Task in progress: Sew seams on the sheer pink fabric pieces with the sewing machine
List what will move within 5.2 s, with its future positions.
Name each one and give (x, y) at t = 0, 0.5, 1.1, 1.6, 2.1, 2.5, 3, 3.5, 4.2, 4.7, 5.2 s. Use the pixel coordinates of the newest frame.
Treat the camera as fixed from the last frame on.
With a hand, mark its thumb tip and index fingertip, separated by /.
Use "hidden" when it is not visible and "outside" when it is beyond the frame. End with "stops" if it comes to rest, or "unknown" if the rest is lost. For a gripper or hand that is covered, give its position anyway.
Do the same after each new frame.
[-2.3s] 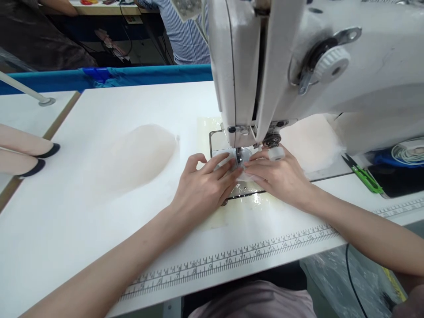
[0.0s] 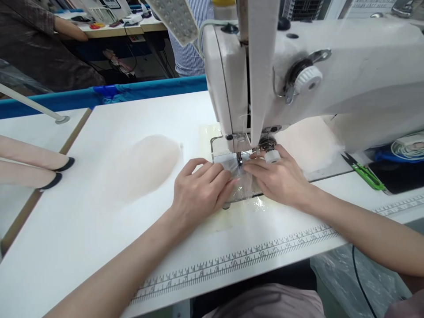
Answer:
left hand: (235, 179)/(231, 182) (238, 183)/(245, 170) (246, 191)/(246, 171) (248, 191)/(246, 171) (248, 188)/(245, 168) (241, 202)/(239, 193) (238, 192)/(244, 179) (237, 194)/(243, 177) (237, 192)/(244, 178) (236, 190)/(245, 177) (235, 186)/(243, 172)
right hand: (262, 169)/(249, 172) (258, 174)/(246, 177) (253, 171)/(250, 169) (250, 172)/(253, 171) (249, 173)/(251, 168) (250, 196)/(255, 184) (257, 181)/(257, 190) (257, 181)/(256, 191) (257, 179)/(256, 191) (256, 176)/(251, 182) (254, 177)/(247, 181)

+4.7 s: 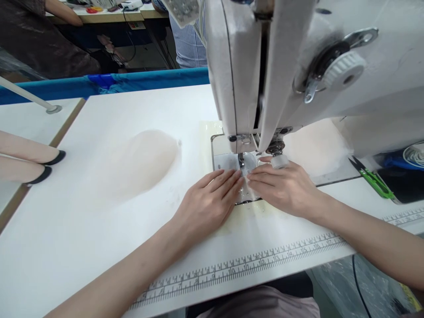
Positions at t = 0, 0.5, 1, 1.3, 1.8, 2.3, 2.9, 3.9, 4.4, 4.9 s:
sheer pink fabric piece: (244, 178) (242, 173) (243, 169) (242, 170) (241, 167) (243, 169) (232, 184) (245, 194) (242, 194) (243, 190)
left hand: (236, 193)/(247, 179) (236, 188)/(245, 174) (241, 191)/(245, 175) (241, 193)/(241, 176) (243, 189)/(241, 170) (240, 180)/(236, 159) (234, 191)/(230, 181) (238, 195)/(233, 198) (238, 198)/(237, 199) (232, 196)/(237, 198)
right hand: (259, 179)/(253, 185) (256, 180)/(249, 183) (251, 180)/(247, 178) (259, 173)/(247, 173) (260, 170)/(248, 169) (262, 169)/(251, 171) (255, 193)/(244, 206) (259, 185)/(249, 188) (250, 194)/(246, 198) (253, 192)/(244, 190)

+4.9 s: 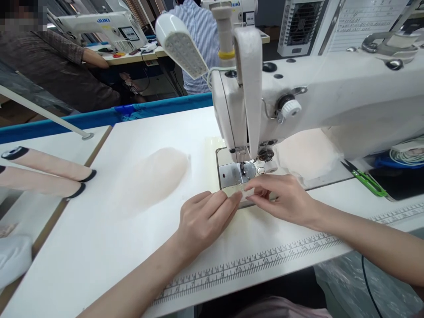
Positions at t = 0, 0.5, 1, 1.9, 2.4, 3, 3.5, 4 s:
sheer pink fabric piece: (244, 193) (245, 193) (245, 194) (244, 199) (262, 238) (266, 220) (262, 208) (258, 207)
left hand: (235, 198)/(240, 199) (236, 198)/(238, 202) (236, 198)/(238, 201) (237, 201)/(242, 199) (257, 231)/(257, 238) (244, 199)/(247, 193) (246, 203)/(251, 193) (244, 199)/(250, 189)
right hand: (253, 194)/(245, 193) (251, 195)/(247, 193) (253, 197)/(246, 196) (255, 203)/(251, 205) (268, 228)/(271, 239) (253, 184)/(252, 188) (254, 177)/(251, 175) (272, 164)/(266, 166)

